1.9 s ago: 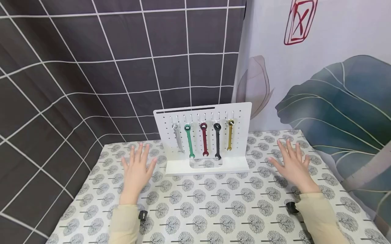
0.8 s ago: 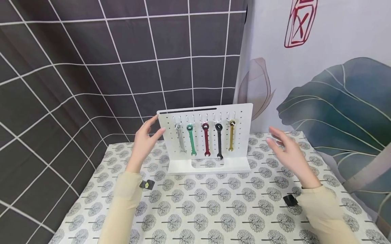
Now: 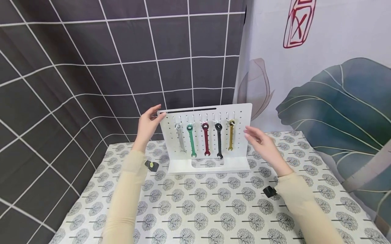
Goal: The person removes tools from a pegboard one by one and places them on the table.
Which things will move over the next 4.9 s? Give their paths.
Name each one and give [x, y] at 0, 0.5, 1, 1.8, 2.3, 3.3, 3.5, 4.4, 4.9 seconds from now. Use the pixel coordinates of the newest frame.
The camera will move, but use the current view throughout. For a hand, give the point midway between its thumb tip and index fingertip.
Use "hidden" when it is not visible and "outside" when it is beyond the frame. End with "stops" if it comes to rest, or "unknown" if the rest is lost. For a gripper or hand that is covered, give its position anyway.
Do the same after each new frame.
gold wrench: [231, 136] [231, 136] [231, 136] [231, 137] [231, 139] [239, 153] [241, 160] [238, 187] [238, 194]
right hand: [250, 130] [243, 131] [239, 128] [235, 131] [235, 133] [243, 146] [244, 152] [239, 178] [238, 186]

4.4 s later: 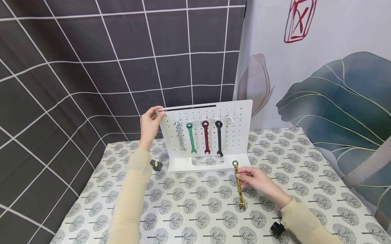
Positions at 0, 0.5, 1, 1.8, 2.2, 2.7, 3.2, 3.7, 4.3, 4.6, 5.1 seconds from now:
gold wrench: [239, 185] [239, 192] [240, 195] stops
right hand: [240, 176] [239, 184] [240, 187] [239, 187] [240, 187] [240, 187] [239, 172] [237, 150] [228, 133] [222, 132] [218, 136]

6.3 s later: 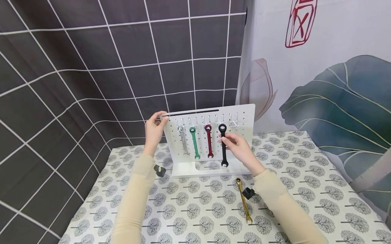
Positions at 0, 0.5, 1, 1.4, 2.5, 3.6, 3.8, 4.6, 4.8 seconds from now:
black wrench: [224, 146] [226, 146] [240, 150] [256, 159] [264, 202] [260, 201] stops
right hand: [224, 137] [227, 139] [240, 142] [257, 148] [263, 184] [260, 185] stops

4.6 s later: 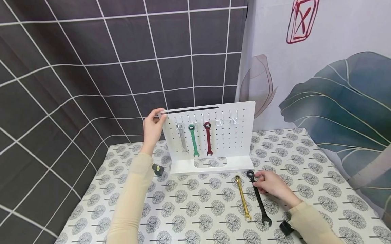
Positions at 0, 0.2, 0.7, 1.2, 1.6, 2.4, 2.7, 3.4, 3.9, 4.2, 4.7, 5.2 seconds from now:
red wrench: [208, 139] [208, 139] [208, 139] [208, 139] [208, 139] [208, 139] [208, 139] [209, 140] [209, 141] [210, 143] [212, 144] [232, 142]
right hand: [258, 182] [258, 181] [257, 169] [243, 148] [232, 140] [214, 134] [210, 133] [210, 129] [211, 129] [211, 131] [212, 132] [232, 126]

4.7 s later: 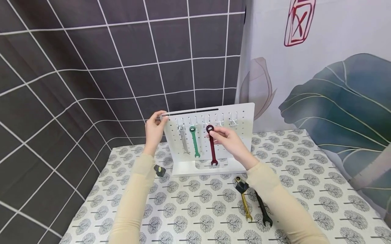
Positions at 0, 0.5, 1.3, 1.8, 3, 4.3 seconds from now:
red wrench: [212, 145] [231, 143] [273, 138] [281, 149] [282, 180] [280, 188]
right hand: [212, 133] [232, 127] [276, 122] [284, 131] [283, 159] [278, 168]

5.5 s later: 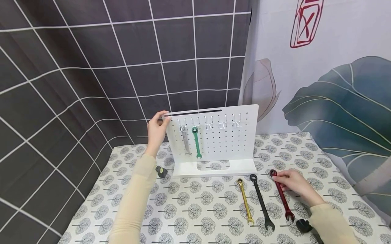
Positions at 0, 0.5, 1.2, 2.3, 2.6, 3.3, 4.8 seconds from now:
right hand: [278, 178] [278, 179] [279, 181] [280, 181] [280, 181] [282, 178] [234, 149]

